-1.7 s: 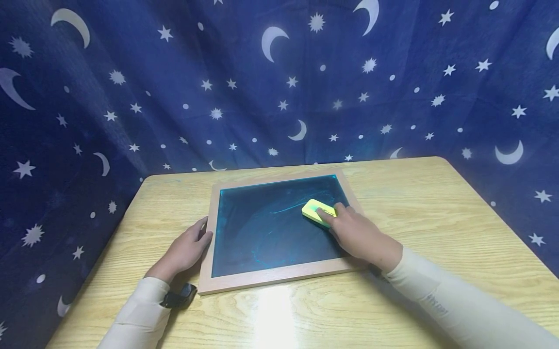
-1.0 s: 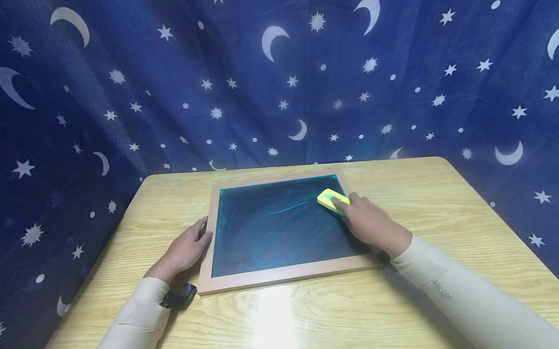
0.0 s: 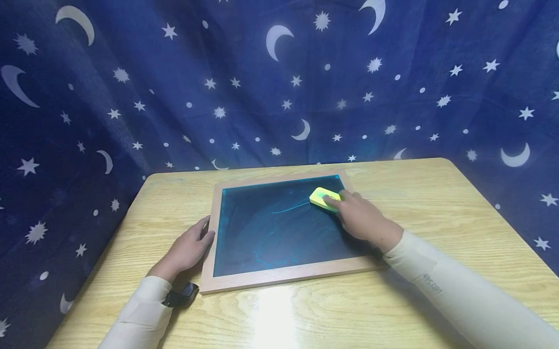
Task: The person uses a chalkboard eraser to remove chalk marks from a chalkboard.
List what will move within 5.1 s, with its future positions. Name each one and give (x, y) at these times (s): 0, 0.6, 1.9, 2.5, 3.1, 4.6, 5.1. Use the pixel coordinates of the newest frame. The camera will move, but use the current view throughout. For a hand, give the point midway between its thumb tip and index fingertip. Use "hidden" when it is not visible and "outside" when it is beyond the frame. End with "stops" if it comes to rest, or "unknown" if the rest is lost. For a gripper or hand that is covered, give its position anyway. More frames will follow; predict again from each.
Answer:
yellow chalkboard eraser: (327, 200) (318, 205) (297, 231) (299, 224) (306, 214) (325, 198) (315, 201)
right hand: (334, 207) (323, 212) (304, 238) (306, 231) (312, 220) (332, 204) (322, 207)

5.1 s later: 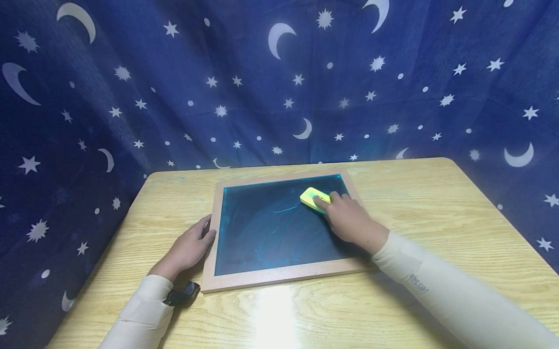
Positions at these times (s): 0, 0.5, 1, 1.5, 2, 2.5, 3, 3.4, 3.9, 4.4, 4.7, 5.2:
yellow chalkboard eraser: (317, 201) (308, 205) (294, 217) (285, 231) (277, 241) (279, 235) (284, 222) (298, 210) (315, 202) (312, 202) (304, 205) (290, 212)
right hand: (323, 207) (313, 212) (300, 225) (292, 238) (288, 248) (288, 241) (290, 228) (304, 216) (321, 209) (319, 209) (310, 211) (295, 218)

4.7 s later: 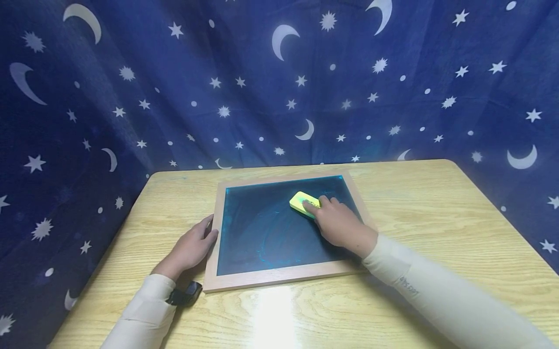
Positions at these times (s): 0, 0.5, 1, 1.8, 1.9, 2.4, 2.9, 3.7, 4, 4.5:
yellow chalkboard eraser: (307, 206) (293, 212) (275, 226) (281, 223) (284, 221) (314, 216) (329, 216) (336, 210) (352, 202) (370, 195)
right hand: (312, 211) (297, 219) (281, 233) (286, 231) (289, 231) (318, 225) (335, 227) (342, 218) (356, 209) (373, 199)

